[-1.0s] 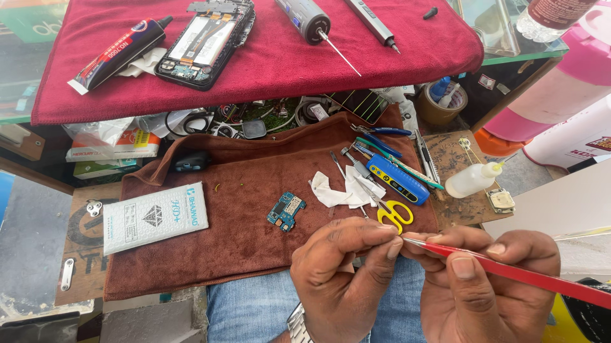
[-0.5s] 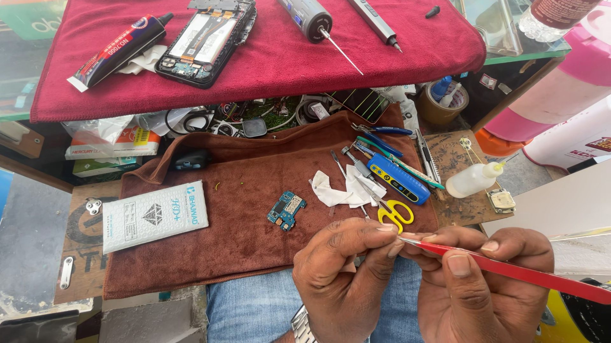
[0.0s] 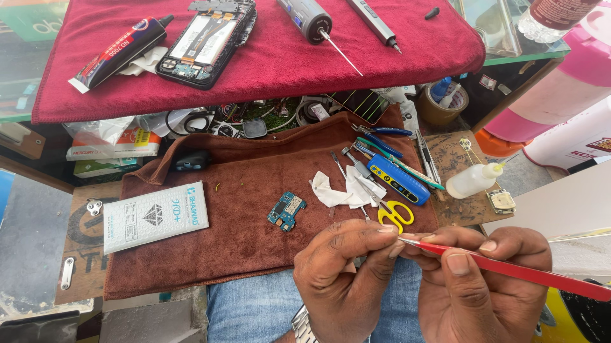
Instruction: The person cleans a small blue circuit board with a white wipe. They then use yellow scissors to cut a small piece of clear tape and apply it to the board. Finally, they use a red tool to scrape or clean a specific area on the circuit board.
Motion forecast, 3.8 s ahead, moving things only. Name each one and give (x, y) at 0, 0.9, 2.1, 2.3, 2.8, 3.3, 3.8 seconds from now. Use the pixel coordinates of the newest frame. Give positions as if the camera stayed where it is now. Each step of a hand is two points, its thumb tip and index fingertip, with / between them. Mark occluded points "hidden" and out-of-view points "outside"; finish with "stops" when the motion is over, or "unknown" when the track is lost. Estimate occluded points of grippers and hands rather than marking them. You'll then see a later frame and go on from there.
red tweezers: (502, 268) (311, 284) stops
yellow-handled scissors: (386, 208) (382, 211) (407, 261) (407, 260) (409, 262) (409, 263) (392, 217)
small piece of clear tape: (398, 237) hidden (385, 220) (387, 220) (386, 223) (385, 222) (377, 209)
left hand: (402, 245)/(390, 234) (335, 191)/(342, 184) (381, 235)/(388, 220) (383, 236)/(391, 221) (382, 237)/(388, 222) (382, 236)/(387, 222) (375, 221)/(382, 211)
right hand: (460, 249)/(489, 251) (386, 221)/(390, 199) (386, 286)/(404, 229) (387, 287)/(404, 230) (388, 292)/(406, 233) (388, 291)/(404, 234) (390, 230)/(394, 202)

